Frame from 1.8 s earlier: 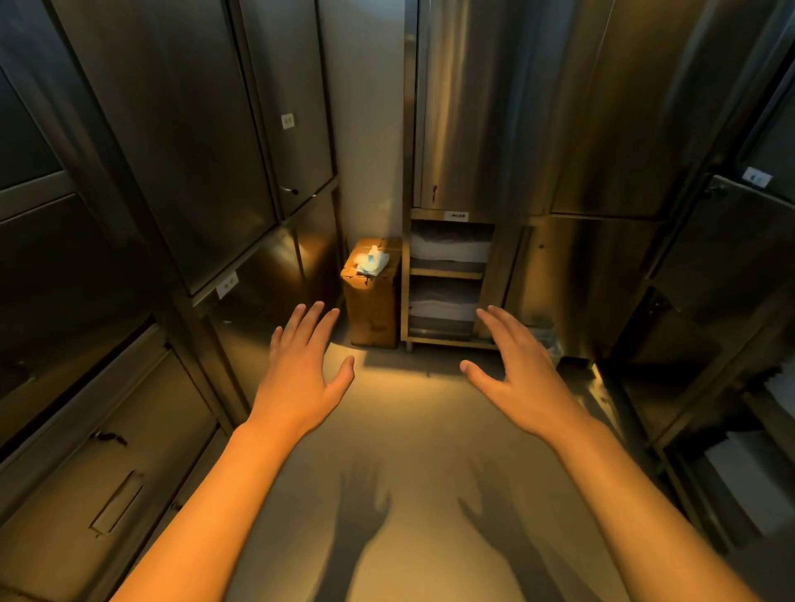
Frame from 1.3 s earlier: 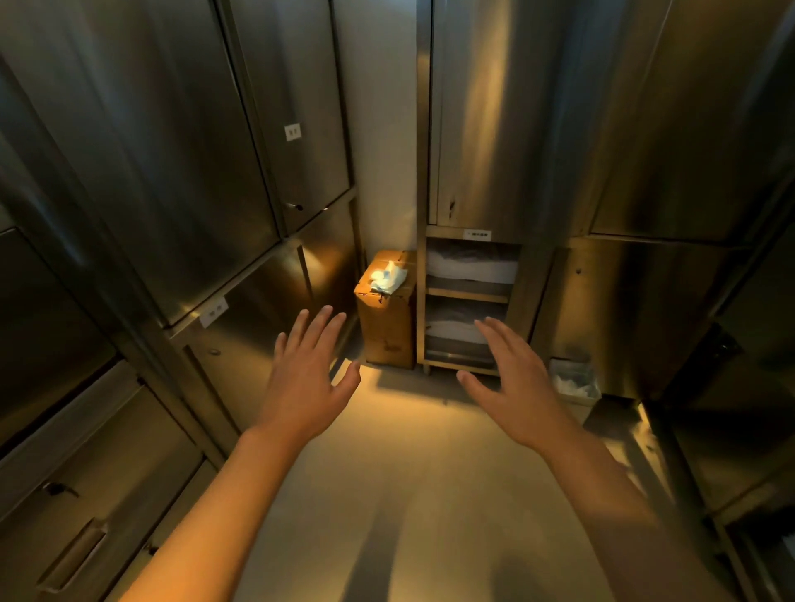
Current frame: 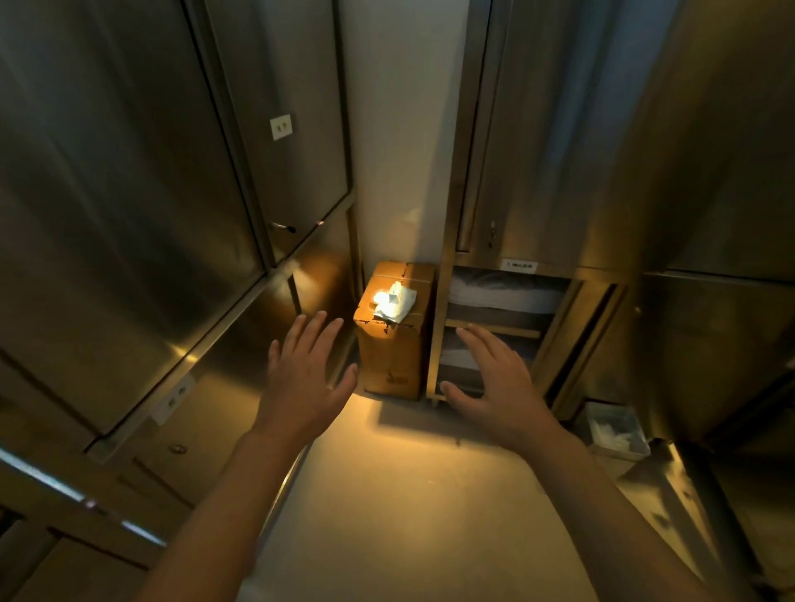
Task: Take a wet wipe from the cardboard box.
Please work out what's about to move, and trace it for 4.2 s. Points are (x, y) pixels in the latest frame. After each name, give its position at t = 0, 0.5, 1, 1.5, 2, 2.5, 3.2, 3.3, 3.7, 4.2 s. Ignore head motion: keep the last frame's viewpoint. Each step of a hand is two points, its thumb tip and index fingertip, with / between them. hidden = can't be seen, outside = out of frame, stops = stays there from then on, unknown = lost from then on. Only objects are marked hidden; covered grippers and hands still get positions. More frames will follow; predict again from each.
left hand: (351, 363)/(338, 318) (329, 313)/(319, 281) (369, 263)/(357, 236) (389, 239)/(377, 214) (370, 222)/(362, 204) (352, 205)/(348, 188) (365, 204)/(360, 191) (368, 203)/(363, 190) (370, 211)/(364, 201) (375, 237)/(370, 234)
right hand: (442, 380)/(460, 323) (402, 326)/(419, 282) (421, 269)/(432, 236) (428, 244)/(434, 217) (399, 234)/(407, 212) (373, 219)/(385, 203) (383, 216)/(391, 202) (385, 215)/(393, 203) (387, 225)/(392, 224) (392, 260)/(400, 254)

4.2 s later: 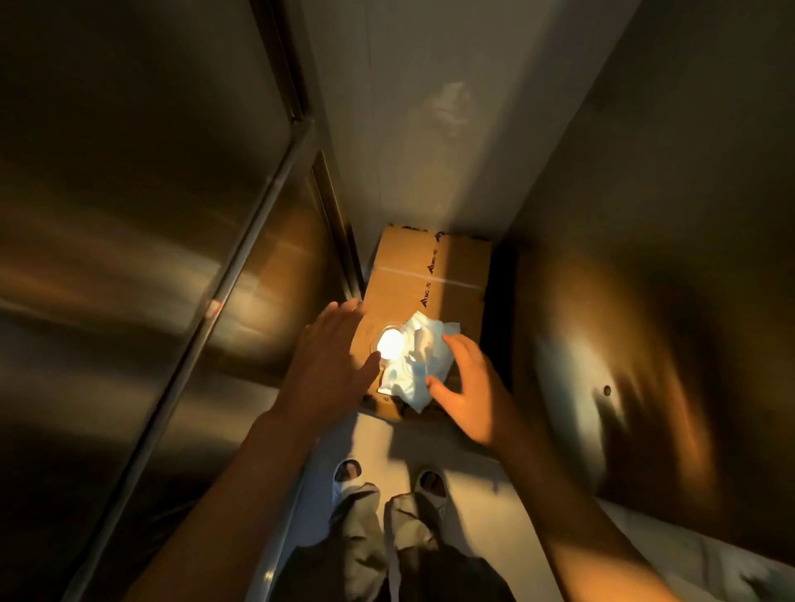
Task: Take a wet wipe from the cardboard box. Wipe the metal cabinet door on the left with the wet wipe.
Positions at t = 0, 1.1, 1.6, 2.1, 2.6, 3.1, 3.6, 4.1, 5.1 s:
white wet wipe: (422, 341) (422, 341) (421, 347) (420, 348) (422, 342) (426, 303) (436, 265) (426, 245) (263, 389)
left hand: (378, 352)/(364, 309) (406, 374)/(403, 351) (406, 378)/(405, 354) (404, 364)/(407, 343) (408, 356)/(409, 335) (418, 311)/(419, 300) (419, 254)/(421, 254) (397, 198)/(412, 182) (195, 383)/(151, 328)
right hand: (425, 381)/(443, 340) (423, 357)/(422, 340) (430, 357)/(423, 348) (427, 350)/(427, 348) (437, 342)/(431, 340) (434, 309)/(438, 301) (462, 271)/(457, 243) (484, 241)/(471, 218) (312, 395)/(305, 376)

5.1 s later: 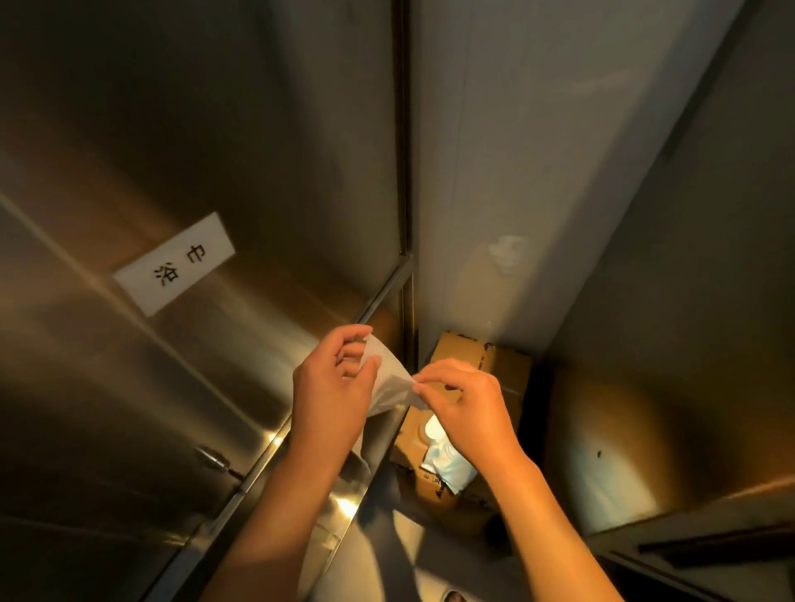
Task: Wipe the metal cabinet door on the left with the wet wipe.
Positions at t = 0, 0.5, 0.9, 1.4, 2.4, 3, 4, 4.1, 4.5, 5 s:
white wet wipe: (386, 382) (342, 469) (390, 570) outside outside hidden hidden hidden hidden hidden
left hand: (374, 359)/(370, 331) (341, 484)/(325, 441) (370, 589)/(370, 576) outside/(460, 585) outside unknown
right hand: (412, 388)/(410, 377) (381, 462)/(376, 466) (420, 532)/(415, 528) outside outside unknown

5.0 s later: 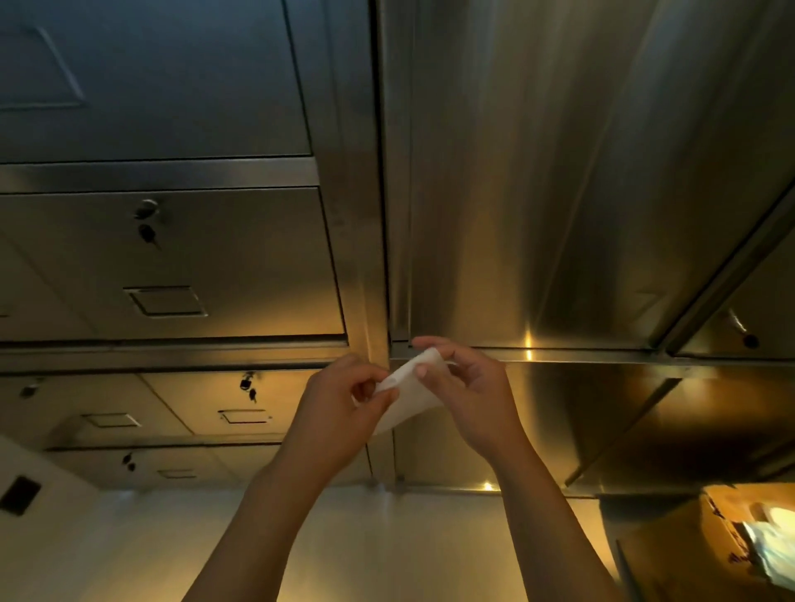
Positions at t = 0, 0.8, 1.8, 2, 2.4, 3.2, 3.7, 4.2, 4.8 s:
white wet wipe: (407, 389) outside outside outside outside outside outside outside outside
left hand: (395, 393)/(399, 382) outside outside outside outside outside outside outside outside
right hand: (419, 368)/(417, 358) outside outside outside outside outside outside outside outside

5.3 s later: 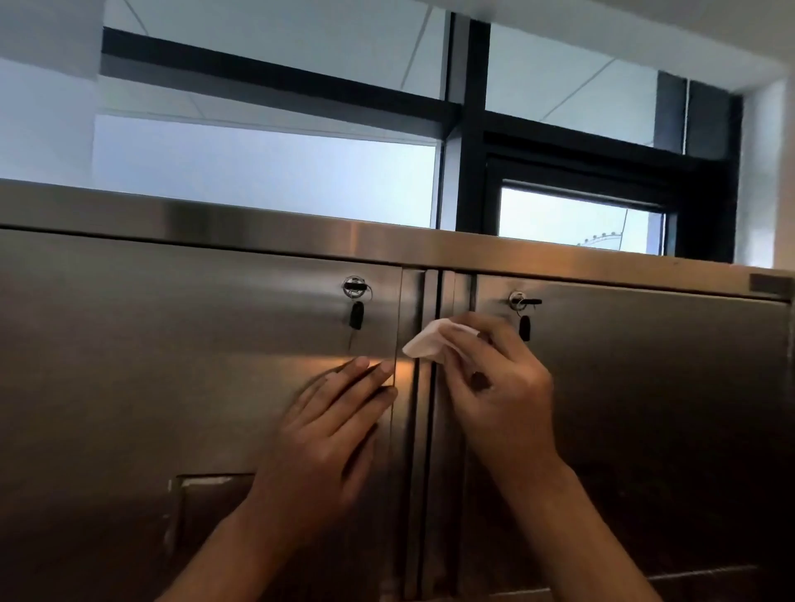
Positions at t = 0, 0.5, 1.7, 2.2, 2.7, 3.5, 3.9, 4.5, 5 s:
white wet wipe: (432, 340) (411, 287) (404, 286) (400, 374) (397, 432) (386, 344) (378, 436) (401, 342) (396, 471)
left hand: (374, 430)/(392, 386) (370, 431)/(389, 390) (362, 431)/(381, 390) (358, 432)/(380, 392) (356, 439)/(378, 398) (354, 440)/(366, 389) (356, 440)/(370, 391) (354, 442)/(372, 398) (344, 457)/(366, 414)
right hand: (449, 351)/(448, 327) (418, 310)/(421, 271) (431, 300)/(420, 284) (426, 387)/(409, 368) (426, 449)/(405, 425) (410, 357)/(402, 344) (396, 451)/(392, 432) (420, 354)/(415, 329) (422, 482)/(404, 458)

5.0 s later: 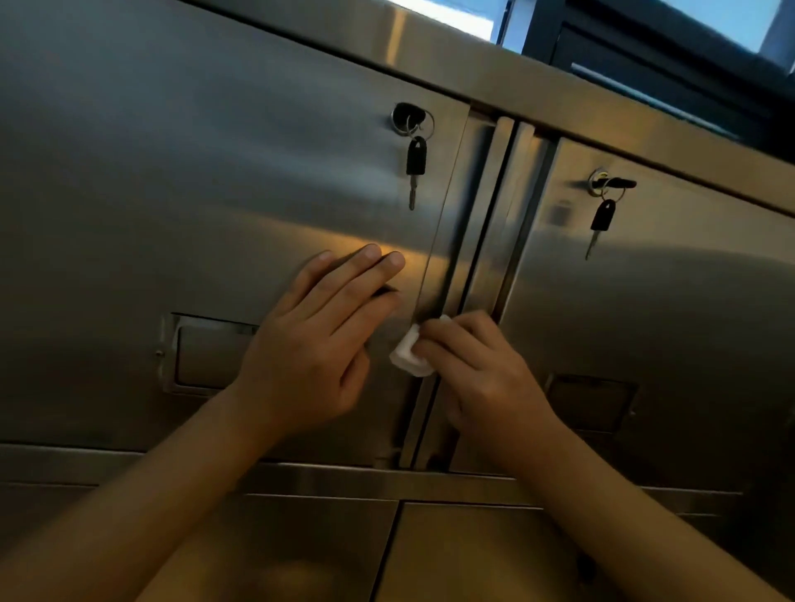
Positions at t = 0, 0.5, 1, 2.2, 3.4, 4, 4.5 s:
white wet wipe: (411, 351) (402, 398) (432, 242) (377, 445) (382, 464) (419, 328) (386, 454)
left hand: (360, 327)/(391, 285) (360, 328)/(393, 289) (359, 329)/(381, 265) (375, 340)/(407, 299) (365, 333)/(397, 296) stops
right hand: (438, 367)/(422, 341) (433, 401)/(414, 381) (439, 257)/(442, 252) (390, 460)/(392, 447) (410, 473)/(391, 454) (439, 339)/(431, 314) (404, 449)/(396, 438)

